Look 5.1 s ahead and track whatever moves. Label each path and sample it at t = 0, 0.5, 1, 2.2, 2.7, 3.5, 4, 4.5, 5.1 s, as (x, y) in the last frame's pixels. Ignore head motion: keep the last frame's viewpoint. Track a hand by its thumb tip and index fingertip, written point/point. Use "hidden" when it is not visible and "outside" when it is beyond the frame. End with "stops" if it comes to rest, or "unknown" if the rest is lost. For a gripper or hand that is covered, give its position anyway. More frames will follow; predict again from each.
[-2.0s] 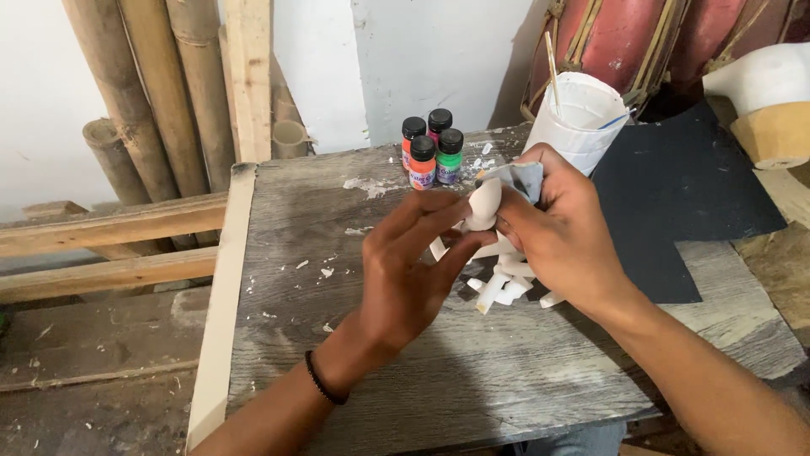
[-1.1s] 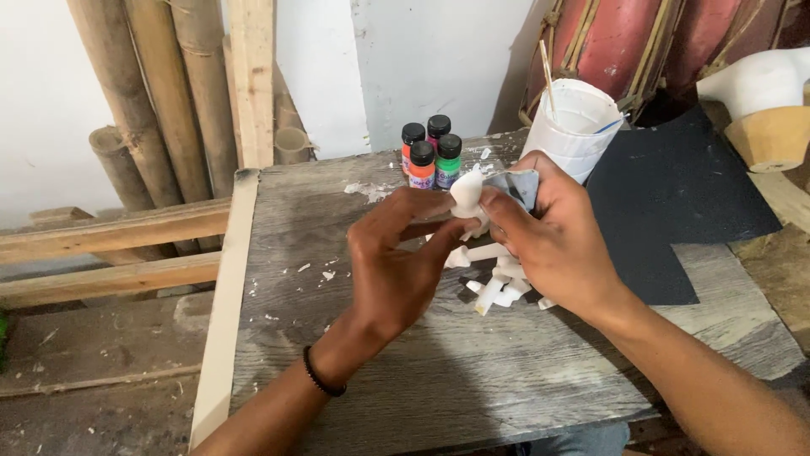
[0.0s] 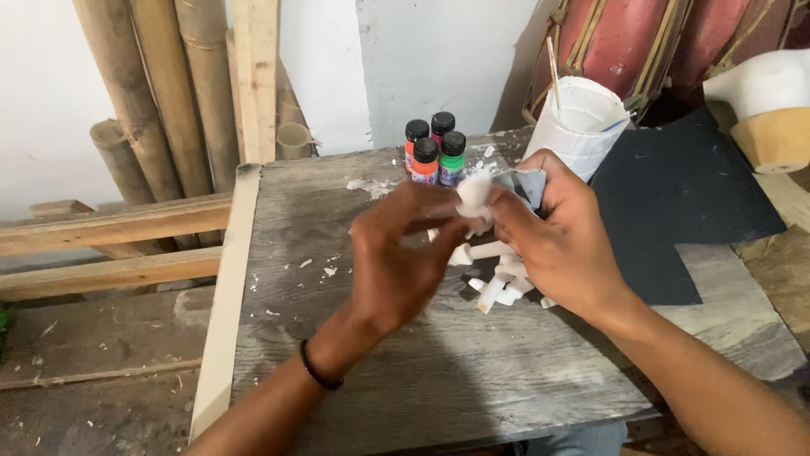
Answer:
short white carved puppet limb: (472, 203) (462, 220) (466, 215) (483, 219) (481, 215) (485, 214) (484, 220) (481, 227) (461, 209)
left hand: (481, 228)/(462, 199) (481, 237)/(459, 193) (485, 235)/(463, 200) (493, 241)/(475, 207) (490, 240)/(475, 205) (485, 235)/(477, 198) (490, 240)/(480, 214) (495, 246)/(470, 224) (481, 228)/(446, 209)
right hand: (488, 187)/(517, 196) (505, 173)/(521, 183) (488, 201)/(504, 206) (495, 190)/(517, 201) (491, 192)/(513, 206) (500, 188)/(525, 202) (495, 193)/(520, 207) (487, 199)/(509, 207) (483, 204)/(502, 214)

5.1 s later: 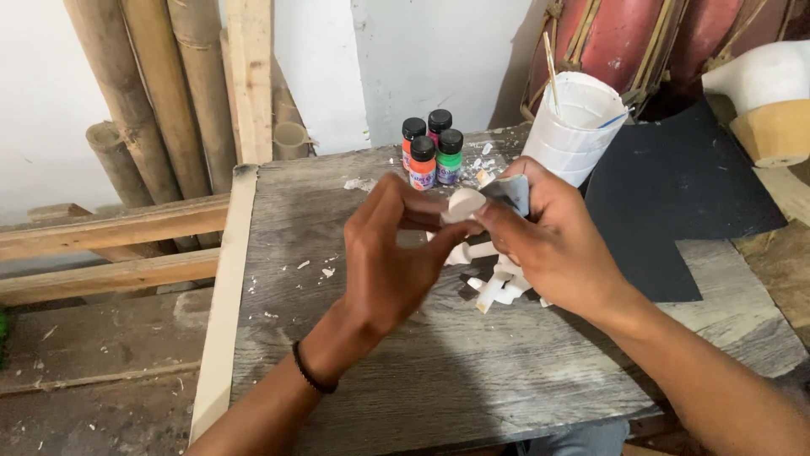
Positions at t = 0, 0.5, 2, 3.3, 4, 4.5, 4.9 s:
short white carved puppet limb: (461, 209) (498, 228) (464, 194) (461, 227) (482, 217) (466, 212) (472, 220)
folded gray sandpaper: (509, 194) (520, 175) (515, 220) (524, 212) (561, 185) (517, 200) (518, 207)
left hand: (480, 229)/(445, 209) (506, 255)/(495, 218) (459, 224)/(449, 201) (480, 236)/(483, 203) (474, 231)/(484, 196) (464, 225)/(468, 189) (456, 227)/(476, 209)
right hand: (483, 204)/(502, 213) (493, 175)/(511, 189) (481, 217)/(483, 190) (481, 217)/(495, 196) (528, 176)/(496, 194) (484, 205)/(484, 183) (486, 211)/(492, 190)

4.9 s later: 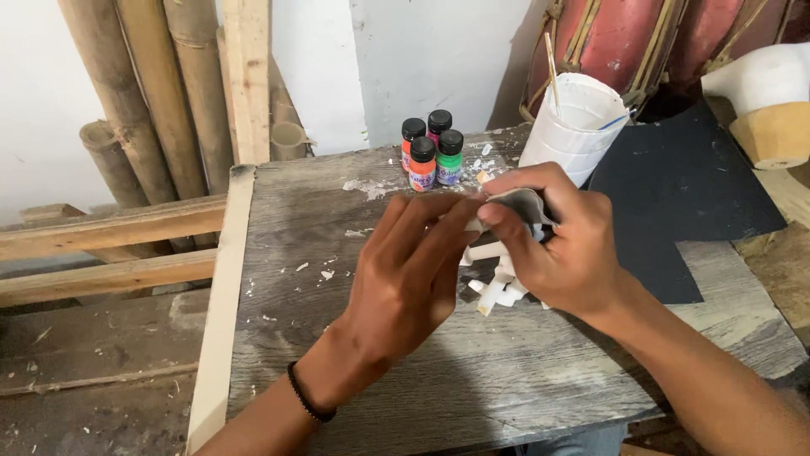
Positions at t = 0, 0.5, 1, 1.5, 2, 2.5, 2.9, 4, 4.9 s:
short white carved puppet limb: (475, 223) (476, 220) (472, 218) (475, 218) (472, 216) (466, 207) (473, 213) (478, 215) (476, 229)
folded gray sandpaper: (520, 209) (553, 195) (541, 198) (540, 203) (543, 200) (524, 201) (541, 199) (526, 214) (514, 206)
left hand: (458, 230)/(478, 212) (465, 232)/(478, 202) (467, 230)/(476, 196) (471, 228)/(486, 203) (466, 220)/(496, 218) (456, 208)/(484, 227) (453, 209)/(463, 256) (460, 214)/(464, 265) (463, 210)/(466, 261)
right hand: (488, 213)/(494, 192) (529, 175)/(506, 205) (509, 197)/(488, 190) (508, 206)/(493, 186) (517, 191)/(485, 184) (510, 178)/(467, 171) (516, 182)/(486, 170) (489, 212)/(474, 199) (480, 189)/(485, 195)

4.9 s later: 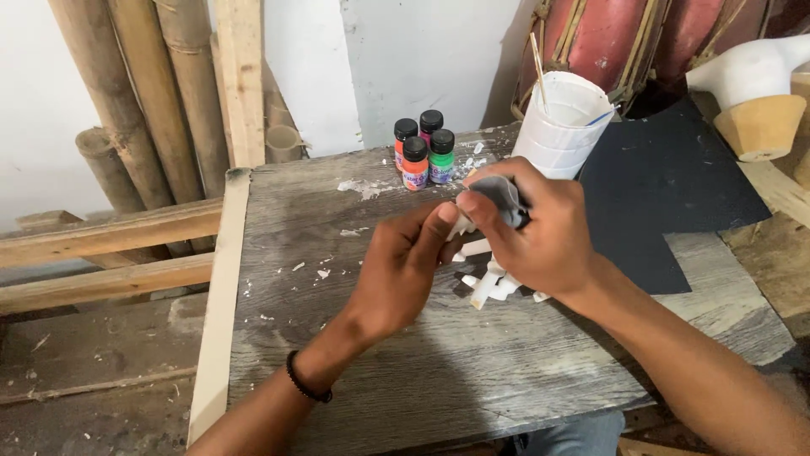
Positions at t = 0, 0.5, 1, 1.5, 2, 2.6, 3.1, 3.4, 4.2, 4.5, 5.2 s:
short white carved puppet limb: (462, 223) (406, 172) (326, 169) (312, 179) (316, 172) (309, 191) stops
folded gray sandpaper: (499, 200) (601, 140) (581, 159) (577, 162) (578, 161) (507, 217) (496, 239) (502, 235) (501, 203) (485, 216) (574, 165)
long white puppet limb with bent end: (477, 247) (477, 247) (477, 247) (477, 247) (477, 247) (477, 247) (472, 248) (472, 244) (436, 178) (434, 190) (474, 178)
left hand: (449, 206)/(453, 255) (410, 195)/(408, 189) (338, 182)/(312, 197) (326, 185)/(293, 186) (337, 166)/(313, 166) (406, 202)/(395, 210) (402, 202)/(392, 208) (387, 189)/(394, 199) (414, 175)/(426, 183) (410, 178)/(416, 182) (442, 204)/(438, 192)
right hand: (465, 185)/(470, 190) (582, 122)/(567, 117) (559, 140)/(542, 144) (550, 144)/(546, 155) (551, 141)/(549, 154) (470, 240)/(515, 228) (486, 257)/(483, 226) (487, 252)/(486, 222) (451, 205)/(465, 178) (439, 212)/(454, 191) (502, 165)/(528, 121)

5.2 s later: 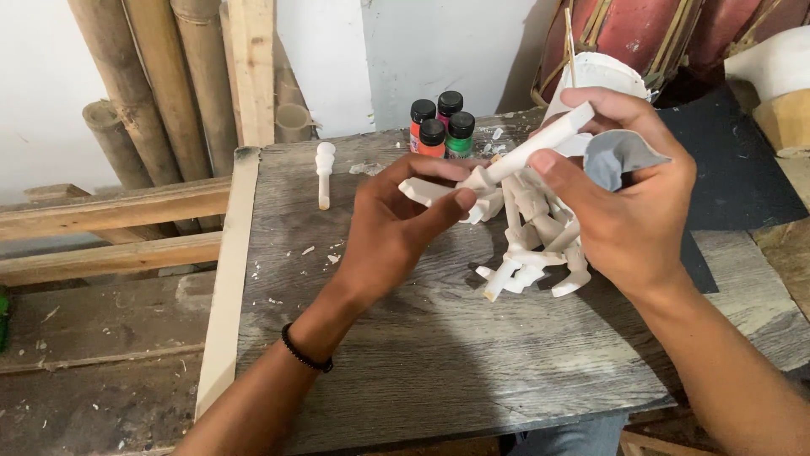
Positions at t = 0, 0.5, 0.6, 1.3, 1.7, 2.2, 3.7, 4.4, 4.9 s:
folded gray sandpaper: (618, 156) (590, 175) (567, 177) (553, 185) (526, 191) (508, 193) (553, 141) (514, 197) (531, 184)
long white puppet limb with bent end: (506, 166) (502, 185) (499, 177) (509, 184) (503, 172) (485, 172) (484, 166) (493, 175) (482, 183)
left hand: (470, 194)/(466, 180) (493, 228)/(500, 194) (489, 225)/(500, 194) (498, 223)/(494, 241) (484, 213)/(472, 203) (465, 201)/(471, 182) (471, 203)/(458, 177) (470, 205)/(465, 195) (478, 209)/(466, 199)
right hand: (537, 154)/(568, 105) (519, 176)/(542, 105) (509, 190)/(549, 101) (515, 181)/(546, 182) (494, 179)/(521, 185) (480, 181)/(510, 190) (523, 117)/(556, 138) (507, 184)/(517, 184) (499, 172)/(527, 173)

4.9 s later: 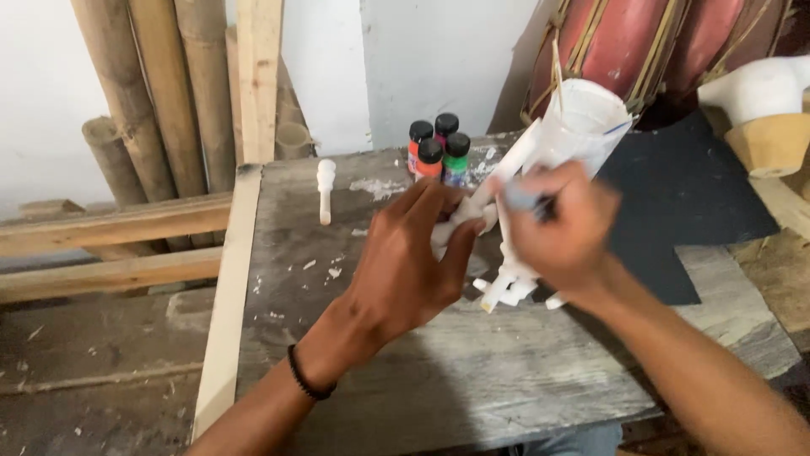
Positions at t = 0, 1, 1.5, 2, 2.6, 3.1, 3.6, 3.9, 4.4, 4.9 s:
folded gray sandpaper: (525, 199) (565, 163) (570, 160) (563, 170) (581, 159) (570, 195) (560, 215) (568, 206) (532, 216) (516, 217)
long white puppet limb with bent end: (482, 196) (498, 194) (503, 190) (501, 190) (503, 198) (498, 209) (498, 211) (495, 212) (484, 208) (479, 211)
left hand: (477, 222)/(465, 212) (488, 224)/(488, 225) (485, 228)/(486, 229) (484, 223)/(490, 228) (480, 232)/(488, 239) (475, 240)/(481, 252) (477, 241)/(484, 255) (482, 240)/(484, 258) (476, 238)/(463, 230) (470, 243)/(459, 230)
right hand: (495, 187)/(521, 189) (536, 141)/(562, 162) (539, 134)/(565, 153) (537, 143)/(565, 168) (547, 141)/(577, 164) (532, 173)/(568, 185) (514, 188)/(562, 198) (525, 192)/(558, 192) (490, 210)/(522, 199) (478, 216)/(507, 211)

